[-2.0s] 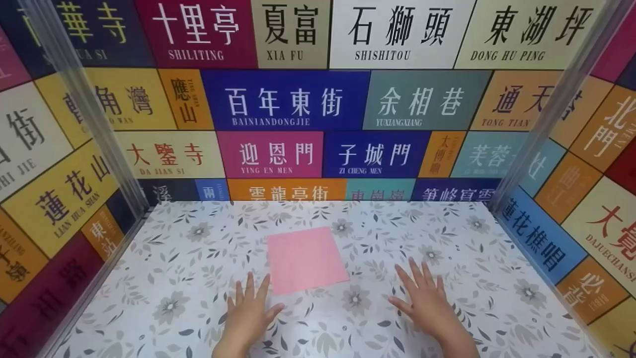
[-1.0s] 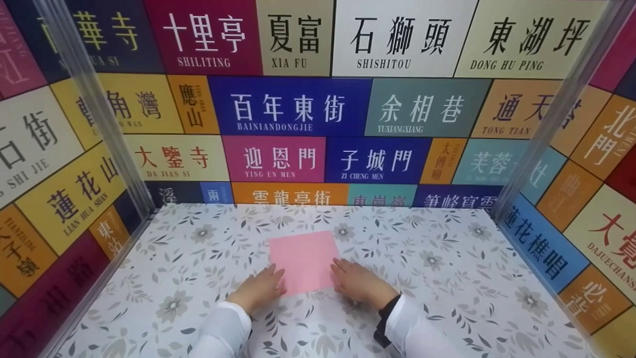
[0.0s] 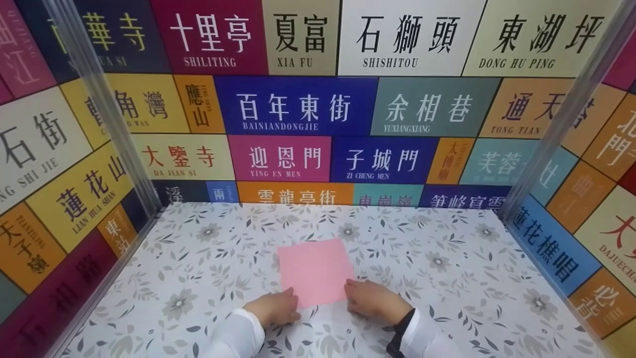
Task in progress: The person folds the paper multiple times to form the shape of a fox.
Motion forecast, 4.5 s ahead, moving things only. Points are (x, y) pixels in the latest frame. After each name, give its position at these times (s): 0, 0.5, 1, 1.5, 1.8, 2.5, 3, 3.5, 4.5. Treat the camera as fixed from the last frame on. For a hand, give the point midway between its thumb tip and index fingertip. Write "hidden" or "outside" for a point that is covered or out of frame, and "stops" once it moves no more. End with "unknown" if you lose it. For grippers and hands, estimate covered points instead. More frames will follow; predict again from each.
pink origami paper: (317, 271) (322, 288) (324, 305) (335, 324) (344, 332) (349, 333) stops
left hand: (307, 303) (311, 326) (314, 352) outside outside (315, 332) (317, 318) unknown
right hand: (351, 292) (360, 308) (365, 328) (377, 356) outside outside outside unknown

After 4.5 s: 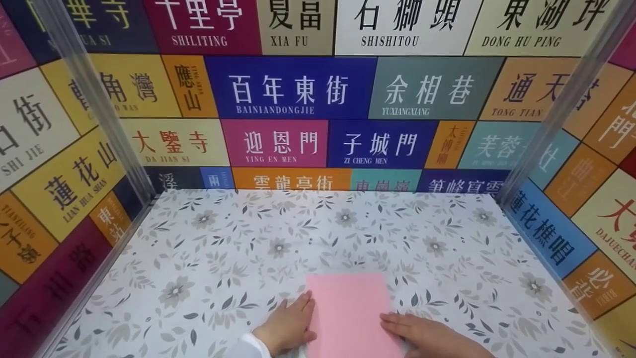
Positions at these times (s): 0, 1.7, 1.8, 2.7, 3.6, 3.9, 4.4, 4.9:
pink origami paper: (351, 317) (354, 315) (353, 315) (343, 317) (335, 313) (333, 315) (331, 314) (327, 313)
left hand: (322, 313) (311, 286) (313, 288) unknown
right hand: (397, 335) (410, 326) unknown

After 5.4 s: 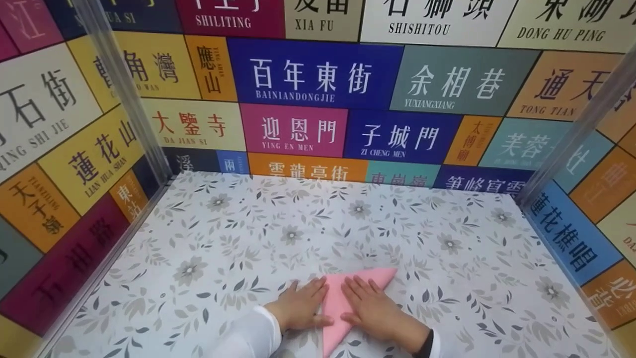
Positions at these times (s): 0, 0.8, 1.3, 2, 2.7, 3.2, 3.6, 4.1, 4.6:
left hand: (337, 298) (341, 308) (340, 307) (340, 308) (349, 313) unknown

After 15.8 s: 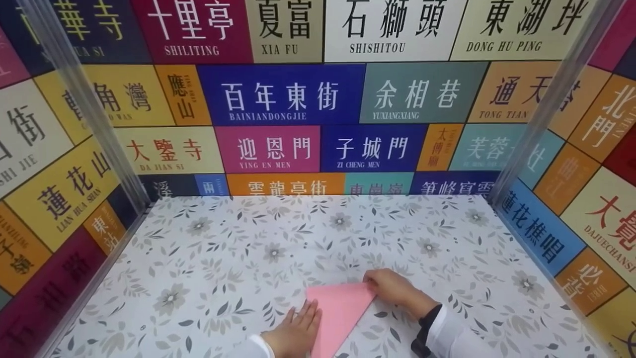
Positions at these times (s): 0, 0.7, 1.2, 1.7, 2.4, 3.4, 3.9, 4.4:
pink origami paper: (338, 310) (348, 298) (349, 321) (348, 314) (335, 279) (346, 273) (349, 271) (345, 275)
left hand: (328, 328) (347, 265) (364, 294) (356, 292) (320, 257) (327, 258) (331, 259) (333, 259)
right hand: (373, 281) (383, 261) (373, 279) (368, 255) (411, 251) (381, 258) stops

